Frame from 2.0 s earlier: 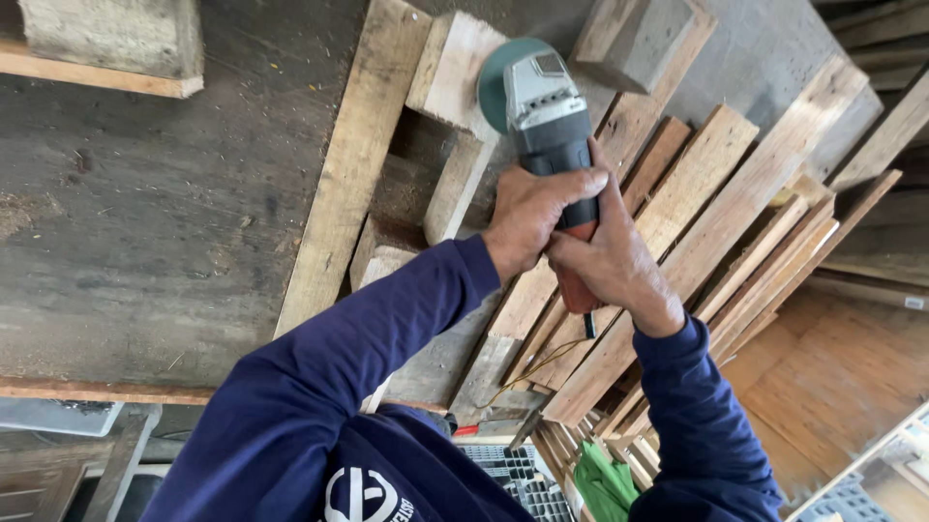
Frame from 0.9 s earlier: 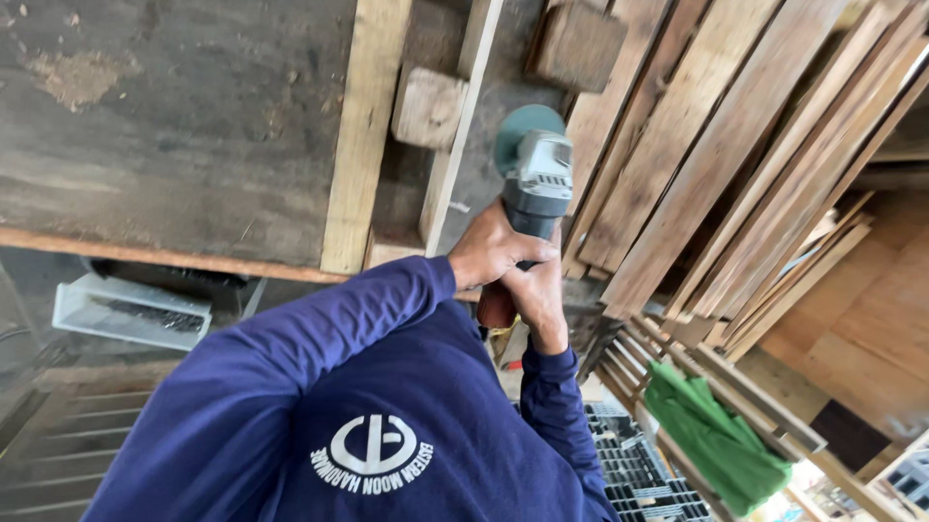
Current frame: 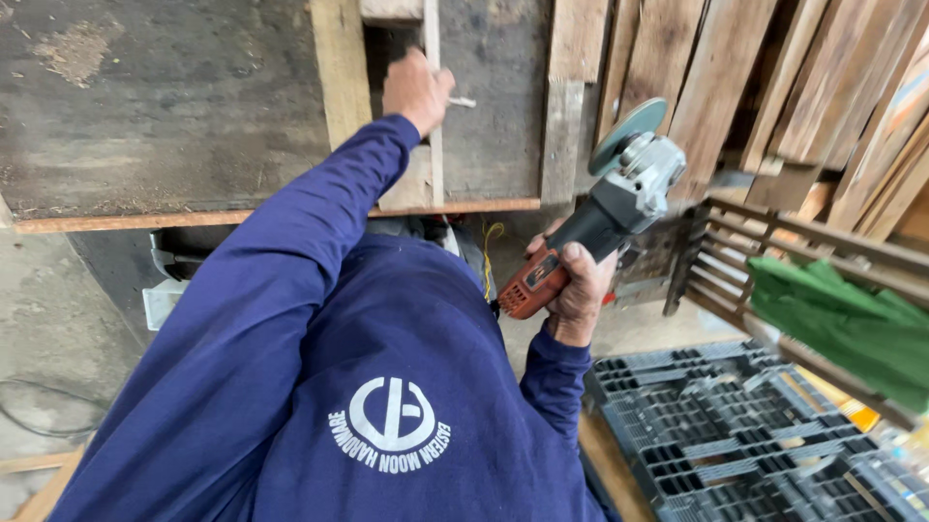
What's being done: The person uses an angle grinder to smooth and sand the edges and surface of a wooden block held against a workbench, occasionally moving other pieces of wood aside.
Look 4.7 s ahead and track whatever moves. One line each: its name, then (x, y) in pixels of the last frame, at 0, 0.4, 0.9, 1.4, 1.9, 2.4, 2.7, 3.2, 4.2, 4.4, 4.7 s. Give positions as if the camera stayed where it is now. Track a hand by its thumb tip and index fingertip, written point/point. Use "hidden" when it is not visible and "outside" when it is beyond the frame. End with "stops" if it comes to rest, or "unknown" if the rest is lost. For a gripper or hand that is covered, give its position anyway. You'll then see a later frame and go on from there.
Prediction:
angle grinder: (592, 225) (649, 295) (646, 292) (613, 292) (598, 260) (582, 235) (583, 231) stops
pale wooden plank with block: (427, 94) (476, 97) (462, 93) outside outside outside outside outside outside outside outside
left hand: (444, 69)/(422, 65) (462, 51)/(461, 58) (561, 124)/(560, 60) (530, 127)/(584, 93) (608, 162)/(616, 122) (607, 106)/(580, 102) (601, 111)/(572, 104) (618, 116)/(589, 116) (634, 102)/(611, 100) (624, 98)/(603, 96) (616, 91)/(589, 87)
right hand: (573, 244)/(565, 224) (628, 312)/(624, 290) (632, 305)/(620, 286) (611, 302)/(598, 284) (602, 267)/(585, 249) (589, 244)/(567, 225) (590, 238)/(570, 220) (595, 234)/(576, 214) (590, 232)/(571, 210) (588, 238)/(568, 216) (589, 242)/(569, 217)

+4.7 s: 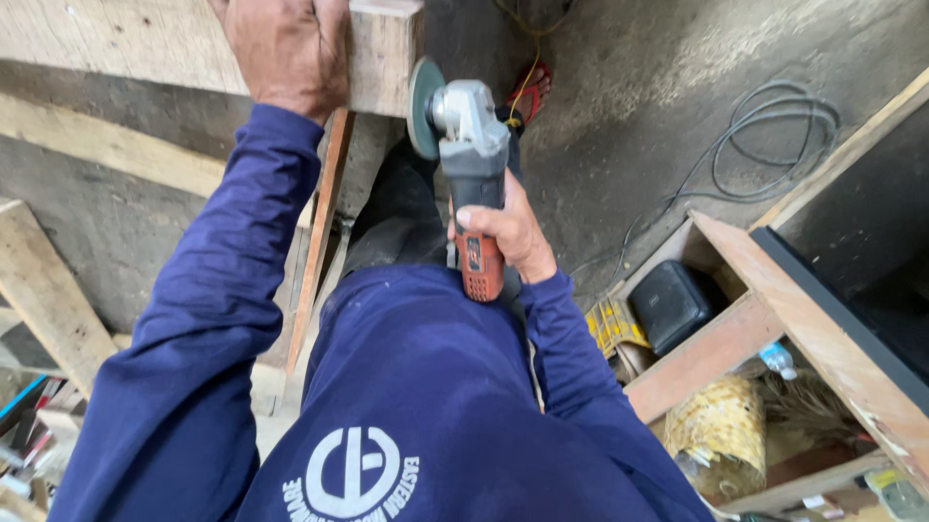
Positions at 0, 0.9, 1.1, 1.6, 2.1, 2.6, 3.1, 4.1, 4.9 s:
angle grinder: (473, 181) (473, 178) (476, 161) (476, 170) (473, 145) (475, 155) (473, 143) (486, 176) (483, 170)
pale wooden plank with block: (189, 41) (182, 51) (190, 63) (183, 59) (182, 81) (180, 70) (186, 63) (200, 64) (211, 55)
left hand: outside/(318, 15) (313, 7)/(325, 12) (321, 18)/(330, 24) (313, 8)/(318, 30) (303, 24)/(315, 29) (305, 14)/(315, 36) (309, 23)/(321, 30) (323, 13)/(325, 27) (333, 8)/(339, 24)
right hand: (465, 218)/(460, 174) (469, 199)/(458, 172) (476, 183)/(464, 162) (477, 198)/(459, 162) (473, 174)/(462, 152) (472, 170)/(461, 150) (470, 176)/(457, 149) (476, 205)/(471, 170) (477, 192)/(469, 154)

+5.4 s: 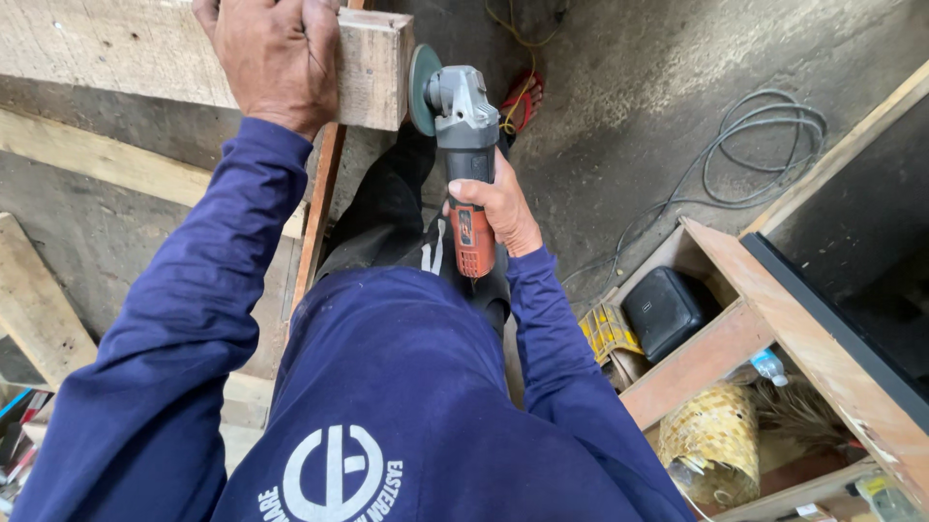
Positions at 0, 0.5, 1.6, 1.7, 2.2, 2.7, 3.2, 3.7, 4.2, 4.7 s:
angle grinder: (466, 160) (465, 159) (464, 146) (463, 154) (457, 180) (452, 184) (446, 192) (448, 141) (454, 179) (461, 255)
pale wooden plank with block: (183, 51) (178, 47) (158, 52) (151, 51) (140, 51) (139, 59) (136, 71) (124, 59) (134, 54) (24, 9)
left hand: (311, 2)/(316, 21) outside/(318, 13) (287, 8)/(302, 33) (284, 4)/(298, 33) (279, 2)/(292, 33) (279, 9)/(292, 33) (270, 15)/(286, 25) (264, 3)/(280, 21) (283, 9)/(290, 38) (84, 82)/(108, 70)
right hand: (456, 185)/(455, 150) (461, 181)/(455, 148) (466, 174)/(451, 159) (466, 177)/(452, 160) (462, 195)/(444, 181) (456, 213)/(434, 184) (447, 222)/(429, 193) (454, 168)/(434, 160) (473, 196)/(426, 186) (460, 285)/(445, 229)

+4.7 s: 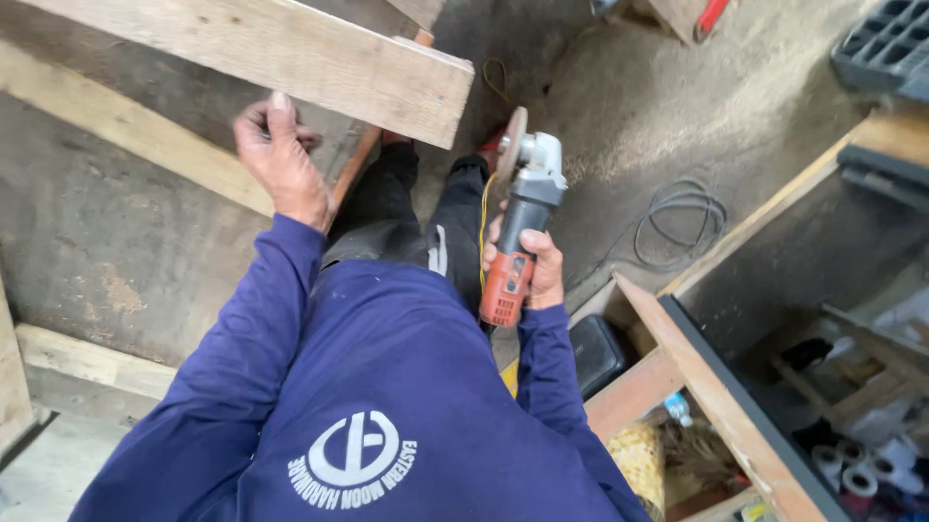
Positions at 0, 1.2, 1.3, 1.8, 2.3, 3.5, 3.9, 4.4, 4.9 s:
angle grinder: (523, 218) (546, 254) (553, 248) (511, 187) (488, 189) (484, 174) (480, 176) (484, 163) (484, 173)
pale wooden plank with block: (247, 41) (319, 38) (278, 33) (279, 50) (296, 60) stops
left hand: (274, 86)/(273, 90) (320, 1)/outside (358, 33)/(353, 9) (396, 37)/(375, 48) (410, 43)/(395, 60) (415, 36)/(400, 39) (414, 48)/(407, 49) stops
right hand: (528, 235)/(504, 205) (547, 260)/(540, 235) (554, 254)/(544, 232) (512, 199)/(496, 189) (492, 200)/(473, 194) (486, 183)/(471, 171) stops

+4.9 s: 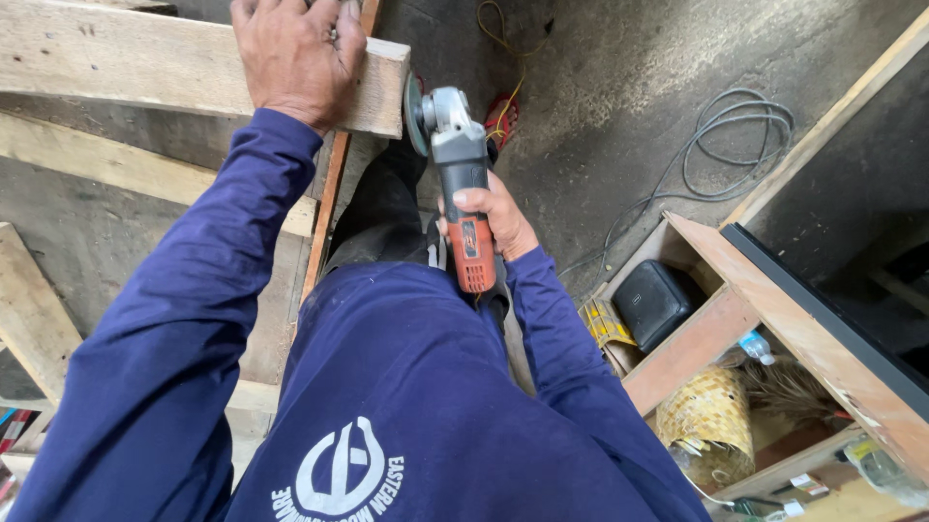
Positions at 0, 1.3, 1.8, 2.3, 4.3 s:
angle grinder: (462, 180) (463, 173) (468, 156) (467, 165) (471, 170)
pale wooden plank with block: (189, 64) (196, 68) (200, 70) (205, 71) (215, 57)
left hand: (336, 21)/(337, 15) (338, 19)/(322, 27) unknown
right hand: (462, 195)/(449, 176) (458, 193)/(449, 165) (463, 184)/(456, 157) (462, 188)/(454, 161) (468, 193)/(457, 171)

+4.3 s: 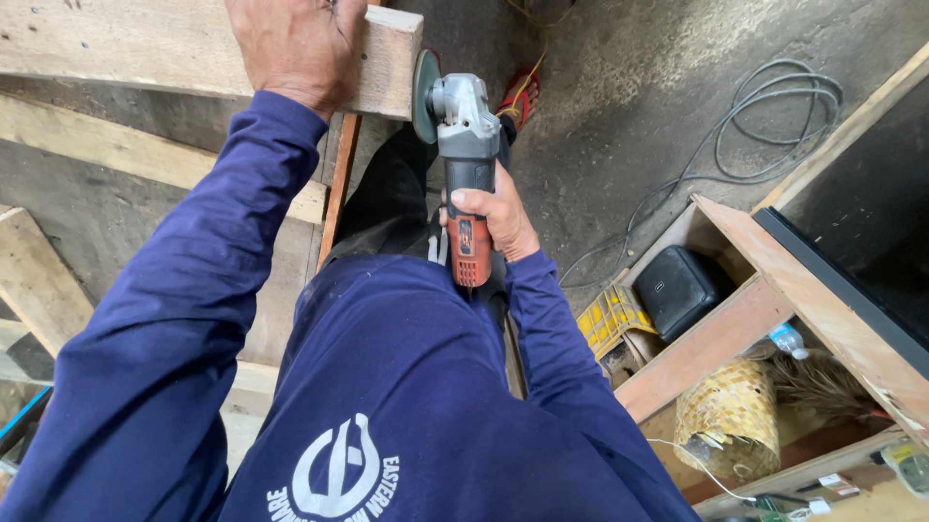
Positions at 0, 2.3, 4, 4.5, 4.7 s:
pale wooden plank with block: (192, 43) hidden (177, 20) (183, 21) (171, 24)
right hand: (459, 198)/(453, 167) (458, 183)/(450, 148) (454, 195)/(451, 157) (459, 181)/(457, 147) (462, 180)/(461, 134)

